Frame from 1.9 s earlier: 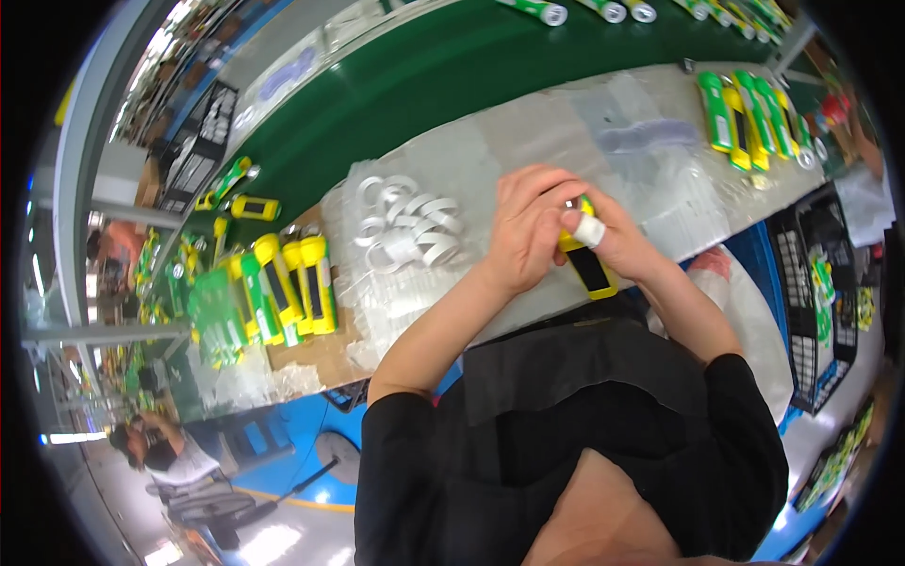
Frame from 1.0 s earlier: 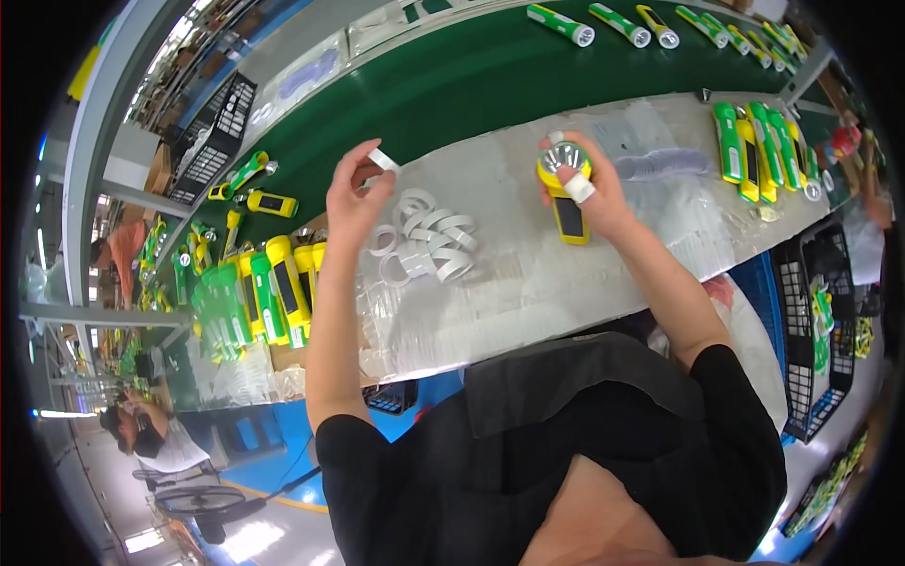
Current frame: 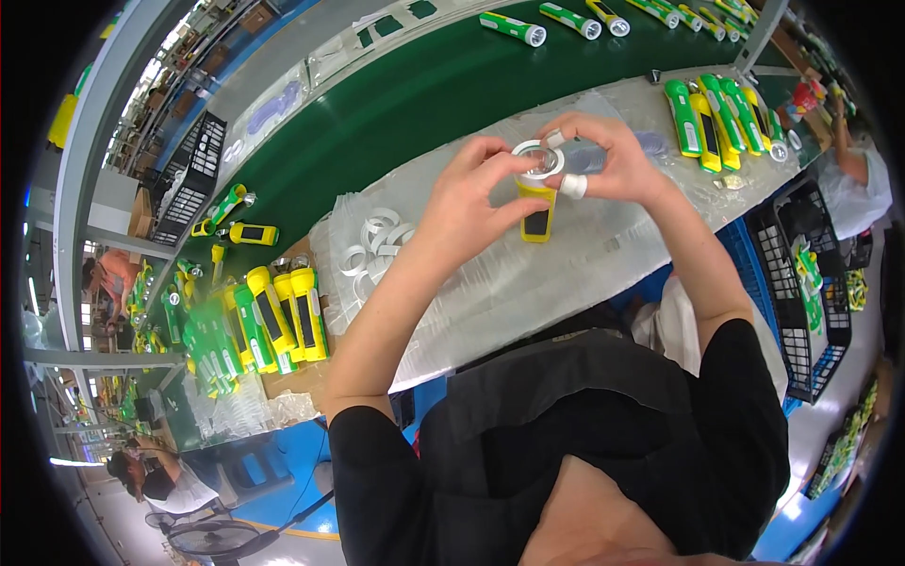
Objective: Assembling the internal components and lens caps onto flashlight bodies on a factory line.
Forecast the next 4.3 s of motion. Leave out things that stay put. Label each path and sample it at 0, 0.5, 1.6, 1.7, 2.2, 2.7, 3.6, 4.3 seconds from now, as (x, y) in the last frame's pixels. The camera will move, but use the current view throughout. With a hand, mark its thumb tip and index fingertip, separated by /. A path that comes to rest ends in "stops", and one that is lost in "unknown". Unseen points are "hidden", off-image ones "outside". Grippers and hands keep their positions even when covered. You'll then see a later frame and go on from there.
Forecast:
yellow-green flashlight: (536, 205) (548, 209) (546, 210) (545, 209) (546, 209) (546, 212) (541, 212) (544, 225)
white plastic lens ring: (537, 160) (565, 167) (560, 152) (561, 151) (564, 158) (565, 154) (557, 155) (550, 171)
left hand: (539, 206)/(531, 168) (574, 205)/(561, 170) (574, 189)/(560, 159) (573, 189)/(558, 159) (574, 195)/(562, 161) (572, 190)/(561, 159) (572, 188)/(558, 159) (565, 189)/(554, 164)
right hand: (556, 184)/(544, 142) (599, 175)/(566, 153) (559, 168)/(581, 134) (562, 165)/(582, 133) (581, 169)/(565, 143) (573, 162)/(583, 139) (558, 173)/(572, 135) (546, 176)/(554, 144)

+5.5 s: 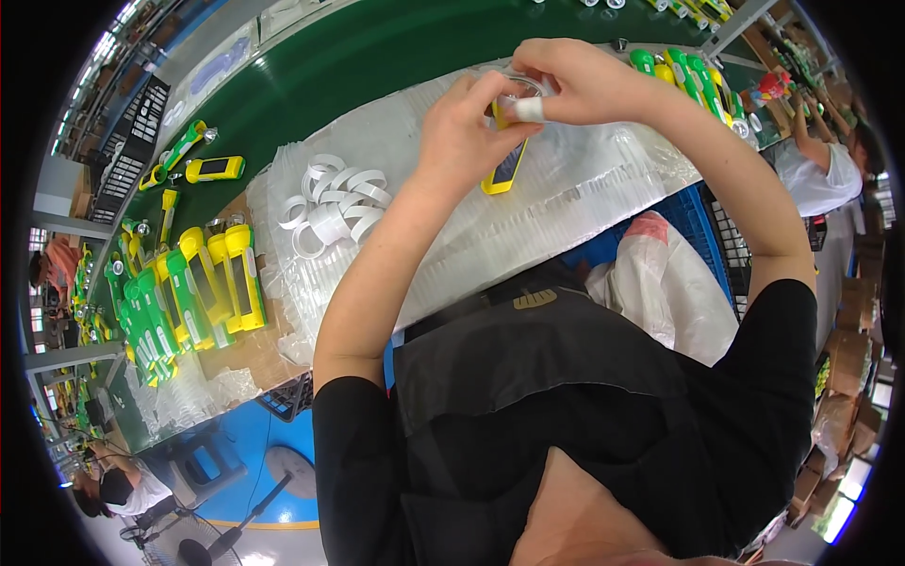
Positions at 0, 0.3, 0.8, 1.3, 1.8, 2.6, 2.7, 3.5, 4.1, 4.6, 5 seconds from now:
yellow-green flashlight: (505, 156) (507, 153) (514, 187) (461, 53) outside outside stops
yellow-green flashlight: (215, 168) (215, 168) (215, 168) (215, 168) (235, 135) (560, 237) (559, 225) (629, 184) (618, 177) (546, 208) (463, 217)
white plastic lens ring: (520, 96) (528, 90) (559, 107) (497, 21) (513, 13) outside stops
clear lens disc: hidden hidden hidden hidden hidden hidden hidden (526, 111) (524, 103) (520, 181) (488, 172)
left hand: (536, 126)/(518, 95) (535, 125)/(520, 93) (554, 214)/(545, 168) (350, 88)/(317, 69) (258, 128)/(254, 132) (515, 167)/(524, 157) (512, 168)/(524, 160) (542, 130)/(531, 95) (543, 127)/(534, 92) (508, 194)/(522, 159) (458, 186)/(472, 152)
right hand: (512, 109)/(526, 74) (516, 104)/(533, 80) (547, 124)/(523, 97) (505, 24)/(497, 23) (496, 10)/outside (515, 245)/(496, 209) (514, 234)/(497, 199) (600, 160)/(574, 149) (591, 156)/(561, 143) (514, 190)/(488, 175) (488, 170)/(462, 156)

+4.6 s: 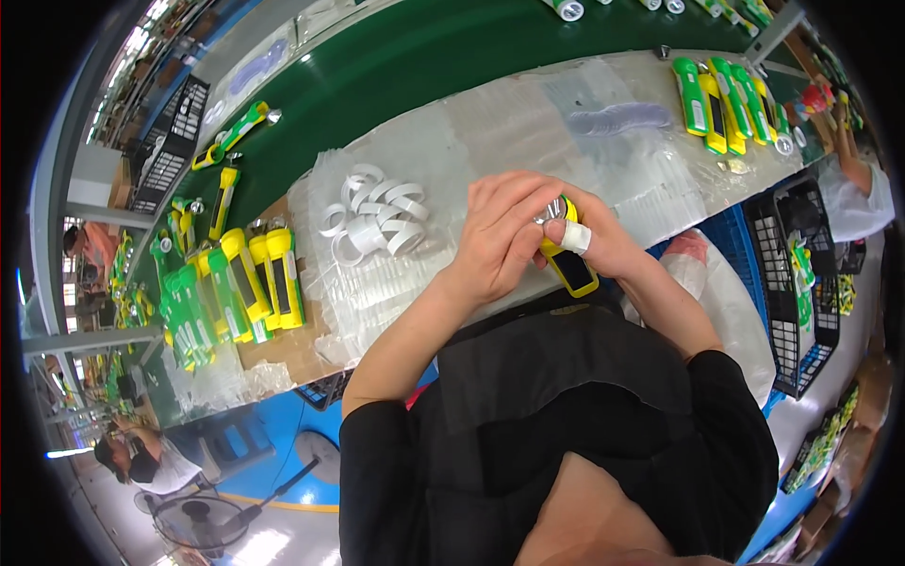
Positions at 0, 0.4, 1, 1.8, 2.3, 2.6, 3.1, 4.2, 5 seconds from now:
yellow-green flashlight: (568, 255) (517, 252) (506, 169) (525, 174) (540, 178) (544, 180) (542, 187) (544, 183) (555, 173)
white plastic lens ring: hidden hidden (318, 188) (498, 128) (552, 127) (555, 131) (559, 118) (568, 121) (578, 120)
clear lens disc: (552, 211) (523, 198) (512, 124) (537, 124) (553, 125) (558, 127) hidden hidden (587, 108)
left hand: (539, 224)/(554, 187) (488, 214)/(503, 180) (342, 199)/(325, 172) (513, 171)/(505, 132) (562, 170)/(552, 134) (566, 169)/(555, 135) (570, 157)/(558, 126) (574, 160)/(565, 126) (580, 163)/(563, 89)
right hand: (544, 221)/(520, 200) (518, 199)/(494, 179) (502, 138)/(488, 116) (517, 145)/(493, 106) (569, 145)/(549, 107) (601, 137)/(567, 123) (559, 129)/(581, 105) (582, 138)/(595, 109) (579, 124)/(569, 92)

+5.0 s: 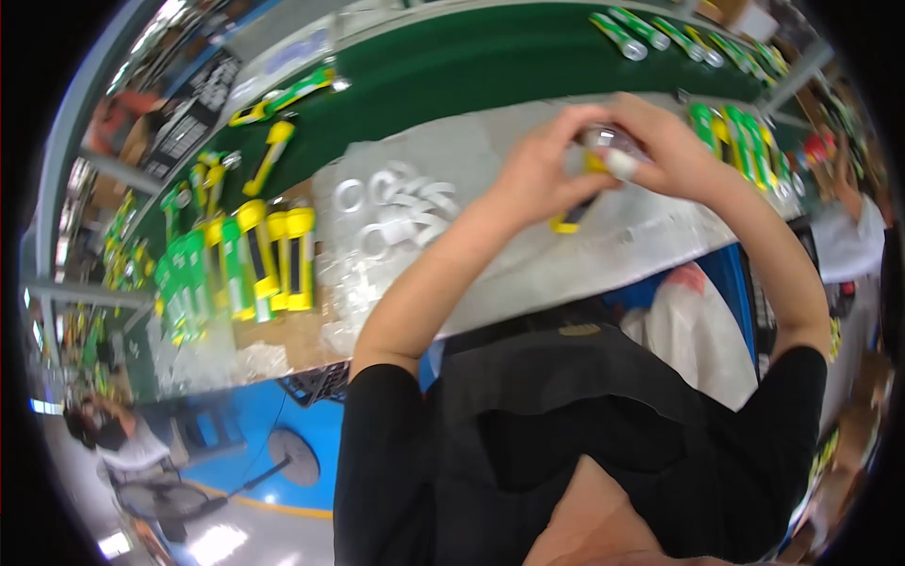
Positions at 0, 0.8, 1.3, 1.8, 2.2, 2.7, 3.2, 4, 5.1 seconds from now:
yellow-green flashlight: (584, 191) (528, 35) (566, 36) stops
yellow-green flashlight: (269, 157) (269, 157) (381, 83) (617, 230) (631, 245) (669, 229) (650, 228) (511, 175) (591, 154)
white plastic lens ring: (609, 147) (566, 40) (574, 51) stops
clear lens disc: (609, 141) (588, 80) (575, 52) stops
clear lens disc: hidden hidden hidden hidden hidden (588, 153) (609, 197) (525, 154) hidden
left hand: (605, 185)/(601, 119) (329, 124)/(300, 102) (398, 109)/(373, 86) (585, 157)/(590, 148) (607, 190)/(619, 198) (600, 167)/(594, 132) (604, 205)/(617, 175) (452, 165)/(449, 132) (538, 157)/(542, 129)
right hand: (610, 151)/(604, 123) (557, 37)/(566, 32) (494, 93)/(489, 85) (591, 237)/(567, 205) (583, 224)/(572, 206) (649, 206)/(627, 189) (622, 208)/(598, 184) (529, 165)/(505, 146) (542, 144)/(531, 110)

